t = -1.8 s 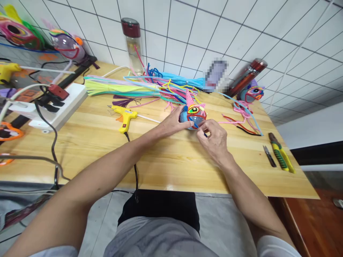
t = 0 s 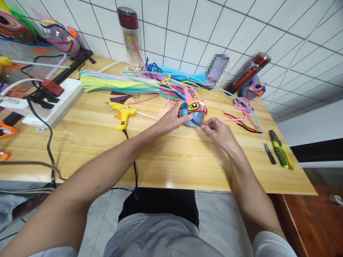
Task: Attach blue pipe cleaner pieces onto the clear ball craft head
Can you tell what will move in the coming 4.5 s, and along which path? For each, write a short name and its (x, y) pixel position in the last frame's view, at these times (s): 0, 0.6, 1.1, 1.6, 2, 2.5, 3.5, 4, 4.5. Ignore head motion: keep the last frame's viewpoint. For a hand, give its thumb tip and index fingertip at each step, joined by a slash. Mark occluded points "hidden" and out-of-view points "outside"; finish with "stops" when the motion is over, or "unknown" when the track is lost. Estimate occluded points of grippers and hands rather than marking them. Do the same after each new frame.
decorated clear ball craft head with light blue back: (193, 113) (194, 113) (194, 111) (195, 113) (195, 114) (196, 116) stops
dark blue pipe cleaner: (198, 125) (198, 124) (198, 124) (205, 121) (206, 123) (209, 124) stops
right hand: (201, 127)/(204, 127) (201, 124)/(202, 123) (198, 123)/(202, 123) (206, 122)/(208, 124) (207, 124)/(207, 125) (208, 125)/(209, 125) stops

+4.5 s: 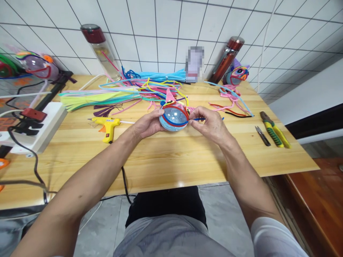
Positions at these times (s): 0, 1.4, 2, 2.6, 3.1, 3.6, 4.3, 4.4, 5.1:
decorated clear ball craft head with light blue back: (174, 116) (174, 116) (174, 116) (168, 103) (166, 104) stops
dark blue pipe cleaner: (190, 120) (189, 121) (189, 121) (189, 115) (188, 116) (186, 122) (181, 124) stops
left hand: (165, 111)/(175, 106) (166, 109)/(176, 106) (166, 109)/(176, 107) (163, 105)/(159, 96) (167, 110)/(153, 92) (176, 115)/(179, 122) (179, 129)/(179, 132) (178, 129)/(179, 132) (175, 128)/(176, 129)
right hand: (190, 122)/(190, 121) (192, 121)/(188, 122) (192, 123)/(189, 124) (197, 116)/(195, 118) (196, 117)/(195, 119) (189, 120)/(186, 122) (181, 122)/(179, 123) stops

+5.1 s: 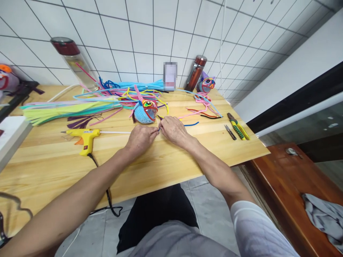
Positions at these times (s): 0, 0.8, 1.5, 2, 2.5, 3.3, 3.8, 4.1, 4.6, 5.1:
dark blue pipe cleaner: (161, 127) (164, 118) (163, 111) (160, 97) (179, 98) (193, 118) (189, 120) (188, 120) (190, 123) (177, 133)
yellow and green pliers: (237, 126) (235, 124) (258, 118) (209, 135) (195, 132) (192, 131) (189, 132) (189, 132) (192, 135) (188, 133)
left hand: (157, 132)/(159, 134) (160, 127)/(160, 128) (152, 119)/(154, 121) (156, 106)/(153, 110) (174, 110)/(172, 115) (183, 128)/(184, 129) (178, 132)/(181, 132) (177, 132)/(181, 133) (179, 133)/(183, 135) (178, 130)/(179, 134)
right hand: (160, 125)/(159, 126) (235, 127)/(240, 130) (264, 119)/(246, 122) (206, 141)/(195, 144) (189, 141)/(190, 147) (188, 140)/(186, 138) (186, 141)/(184, 140) (188, 141)/(189, 141) (193, 139)/(192, 139) (189, 140)/(187, 132)

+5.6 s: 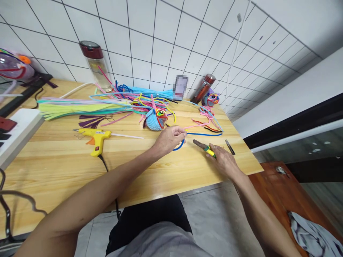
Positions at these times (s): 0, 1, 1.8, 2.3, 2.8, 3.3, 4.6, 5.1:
dark blue pipe cleaner: (183, 143) (187, 148) (177, 160) (182, 157) (188, 148) (190, 146) (201, 151) (197, 140)
dark blue pipe cleaner offcut: hidden hidden (193, 147) (231, 130) (234, 139) stops
yellow and green pliers: (207, 148) (217, 152) stops
left hand: (185, 135)/(186, 136) (188, 138)/(190, 137) (181, 149)/(181, 152) (187, 146)/(184, 147) (193, 137)/(186, 139) (194, 136)/(189, 139) (204, 144)/(197, 138) (199, 143)/(192, 140)
right hand: (207, 153)/(207, 144) (193, 137)/(188, 135) (196, 147)/(193, 148) (230, 130)/(230, 131) (188, 145)/(184, 146) (187, 146)/(185, 150) (207, 158)/(203, 156) (202, 149)/(197, 148)

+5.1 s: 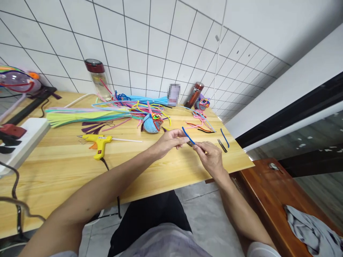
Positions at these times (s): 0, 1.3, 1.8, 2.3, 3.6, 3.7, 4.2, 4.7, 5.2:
left hand: (191, 139)/(185, 138) (187, 134)/(183, 139) (185, 133)/(183, 138) (186, 135)/(181, 142) (187, 137)/(183, 141) (189, 139)/(185, 142) (188, 141)/(183, 144) (189, 142)/(185, 143) (187, 138)/(184, 143)
right hand: (194, 145)/(190, 145) (187, 143)/(186, 148) (187, 145)/(186, 149) (189, 144)/(189, 148) (194, 139)/(189, 139) (193, 139)/(187, 140) (198, 140)/(190, 142) stops

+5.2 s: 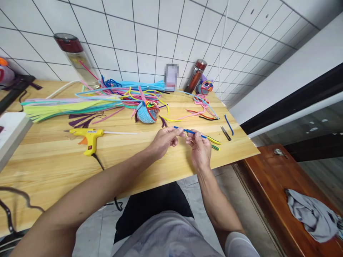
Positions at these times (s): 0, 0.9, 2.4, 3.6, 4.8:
dark blue pipe cleaner: (189, 131) (184, 133) (184, 142) (183, 143) (182, 140)
left hand: (186, 129)/(182, 133) (184, 131)/(180, 138) (181, 139)/(178, 145) (183, 139)/(180, 145) (182, 141)/(180, 143)
right hand: (197, 131)/(192, 131) (195, 134)/(189, 136) (194, 141)/(191, 148) (185, 146)/(187, 151) (191, 142)/(189, 140)

